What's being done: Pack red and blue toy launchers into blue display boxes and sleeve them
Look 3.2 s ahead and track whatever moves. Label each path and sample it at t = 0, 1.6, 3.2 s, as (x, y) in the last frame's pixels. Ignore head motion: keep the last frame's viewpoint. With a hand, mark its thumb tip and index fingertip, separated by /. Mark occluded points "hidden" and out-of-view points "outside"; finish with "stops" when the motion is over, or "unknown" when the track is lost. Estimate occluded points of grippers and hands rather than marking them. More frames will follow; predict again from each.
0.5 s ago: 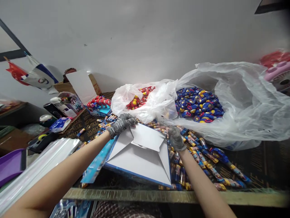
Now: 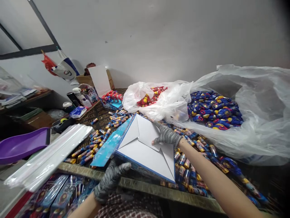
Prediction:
blue display box with white lid: (146, 147) (130, 130) (136, 137)
light blue cardboard insert: (109, 145) (129, 147) (130, 149)
left hand: (132, 161)/(134, 152) (117, 162)/(104, 150) (128, 125)/(129, 123)

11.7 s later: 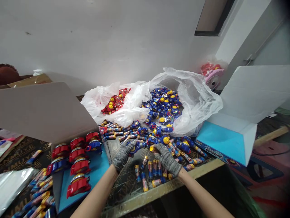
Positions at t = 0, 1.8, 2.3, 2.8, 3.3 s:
blue toy launcher: hidden (138, 126) (133, 146) (142, 161) (140, 168)
right hand: (155, 153)/(152, 147) (153, 157)/(152, 153) (153, 152)/(150, 149) (150, 167)/(149, 160) (151, 178)/(149, 171)

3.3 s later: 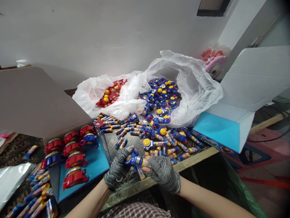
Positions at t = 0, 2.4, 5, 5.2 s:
blue toy launcher: (135, 160) hidden (43, 189) (46, 188)
blue toy launcher: hidden (158, 146) (139, 130) (97, 156)
right hand: (146, 169)/(144, 163) (155, 148)/(154, 142) (136, 131)/(137, 122) (96, 161)/(98, 150)

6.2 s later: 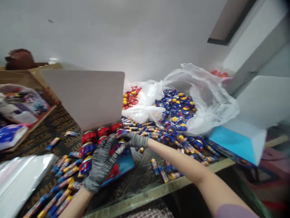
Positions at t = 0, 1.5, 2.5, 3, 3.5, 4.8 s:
blue toy launcher: (122, 139) (121, 145) (121, 145) (121, 145) (120, 148) hidden
blue toy launcher: hidden (149, 185) (74, 209) (85, 199) (85, 198) hidden
blue toy launcher: hidden hidden (128, 172) (125, 164) (129, 163) hidden
left hand: (122, 147)/(119, 135) (151, 198)/(147, 170) (73, 212)/(75, 199) (85, 204)/(89, 192) (83, 204)/(84, 193) unknown

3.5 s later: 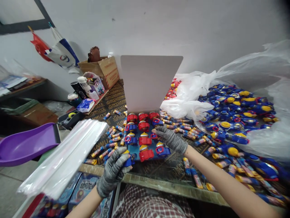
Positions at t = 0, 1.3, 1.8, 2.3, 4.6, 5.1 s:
blue display box of toy launchers: (145, 136) hidden hidden (165, 140) (152, 133) (172, 143)
blue toy launcher: (131, 139) hidden hidden (152, 140) hidden hidden
blue toy launcher: (156, 134) hidden hidden (181, 139) hidden hidden
blue toy launcher: (128, 160) hidden hidden (154, 157) hidden hidden

